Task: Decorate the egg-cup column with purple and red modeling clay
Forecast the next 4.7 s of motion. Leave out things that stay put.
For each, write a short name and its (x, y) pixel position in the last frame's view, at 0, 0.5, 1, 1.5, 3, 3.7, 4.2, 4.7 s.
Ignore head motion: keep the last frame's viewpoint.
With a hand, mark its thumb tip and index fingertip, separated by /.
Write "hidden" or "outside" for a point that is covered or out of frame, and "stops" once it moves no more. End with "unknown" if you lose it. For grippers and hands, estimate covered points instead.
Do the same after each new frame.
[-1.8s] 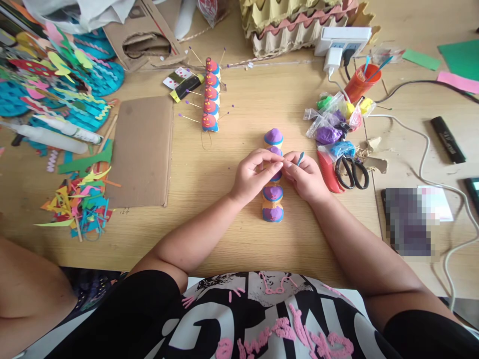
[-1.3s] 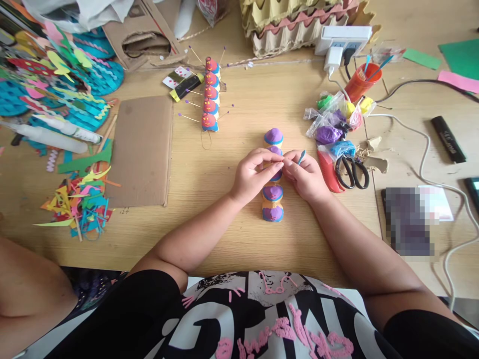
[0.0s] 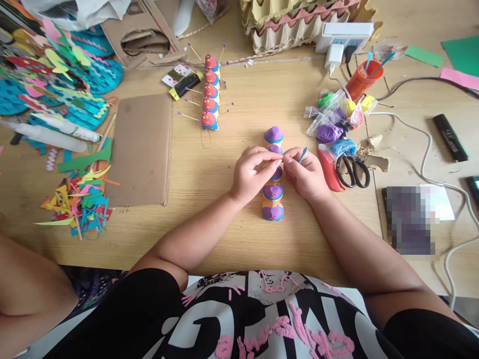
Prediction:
left hand: (281, 159)/(282, 159) (278, 158)/(280, 159) (278, 158)/(280, 158) (278, 160)/(283, 156) (278, 161)/(284, 155) (272, 153)/(275, 150) (273, 152)/(274, 150) (278, 157)/(278, 159)

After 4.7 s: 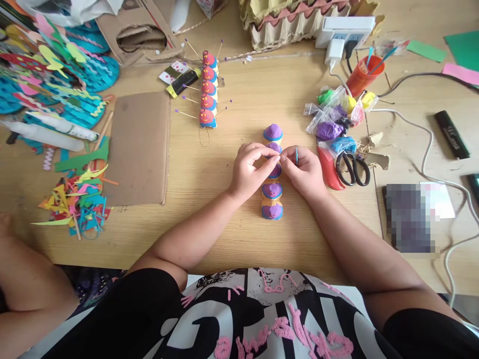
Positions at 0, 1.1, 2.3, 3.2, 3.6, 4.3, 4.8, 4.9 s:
thin blue clay sculpting tool: (297, 154) (296, 154) (300, 142) (299, 143) (299, 143) (300, 144) (297, 151) (297, 151)
left hand: (277, 155)/(277, 157) (277, 153)/(275, 157) (269, 146)/(267, 150) (269, 150)/(269, 151) (268, 150)/(268, 153) (280, 158)/(274, 159) stops
right hand: (275, 154)/(281, 162) (275, 154)/(280, 163) (284, 142)/(286, 152) (282, 143)/(285, 152) (282, 144)/(285, 153) (285, 147)/(283, 153) (283, 154)/(276, 156) (283, 154)/(277, 157)

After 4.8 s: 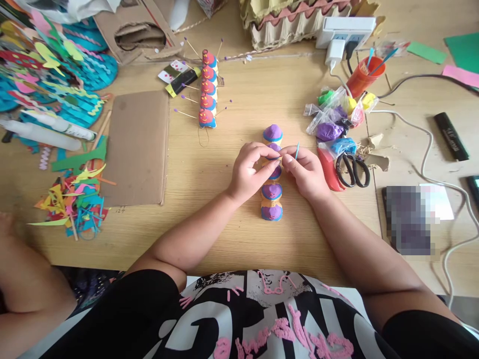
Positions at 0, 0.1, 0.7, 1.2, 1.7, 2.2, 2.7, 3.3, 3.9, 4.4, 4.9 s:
thin blue clay sculpting tool: (297, 152) (297, 152) (304, 146) (305, 145) (306, 142) (309, 139) (307, 143) (307, 142) (309, 143) stops
right hand: (283, 155)/(276, 157) (283, 155)/(277, 158) (283, 152)/(284, 155) (292, 146)/(287, 155) (290, 147)/(288, 150) (297, 140)/(290, 153) (287, 149)/(287, 155) (286, 150)/(284, 153) (293, 143)/(290, 158) (291, 146)/(290, 156) (287, 149)/(288, 155)

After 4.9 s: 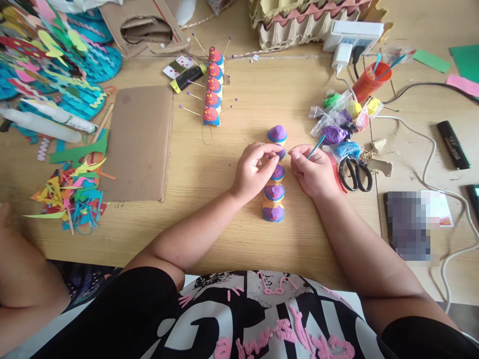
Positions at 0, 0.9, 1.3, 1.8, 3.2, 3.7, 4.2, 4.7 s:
thin blue clay sculpting tool: (317, 147) (319, 146) (316, 148) (307, 156) (319, 146) (321, 146) (316, 146) (313, 149)
left hand: (280, 155)/(281, 151) (271, 147)/(271, 145) (279, 154)/(280, 151) (288, 163)/(286, 158) (275, 151)/(277, 146) (276, 152)/(277, 147) (277, 152)/(279, 149) (279, 154)/(281, 151)
right hand: (293, 151)/(292, 157) (297, 147)/(292, 158) (298, 146)/(292, 165) (290, 152)/(289, 173) (297, 148)/(294, 156) (301, 143)/(295, 158) (298, 147)/(293, 159) (296, 148)/(289, 162)

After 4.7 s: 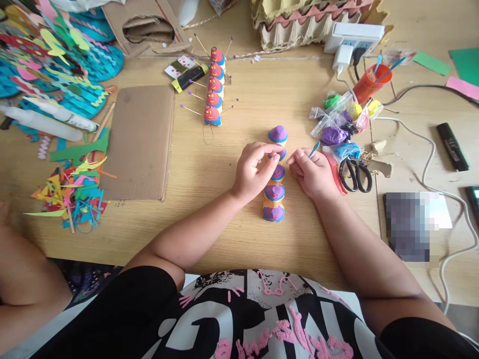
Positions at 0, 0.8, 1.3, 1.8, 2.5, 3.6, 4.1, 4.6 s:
right hand: (297, 148)/(290, 163) (293, 151)/(286, 167) (289, 155)/(290, 158) (302, 145)/(293, 164) (293, 151)/(288, 169) (288, 156)/(284, 165) (284, 160)/(286, 162) (285, 159)/(287, 162)

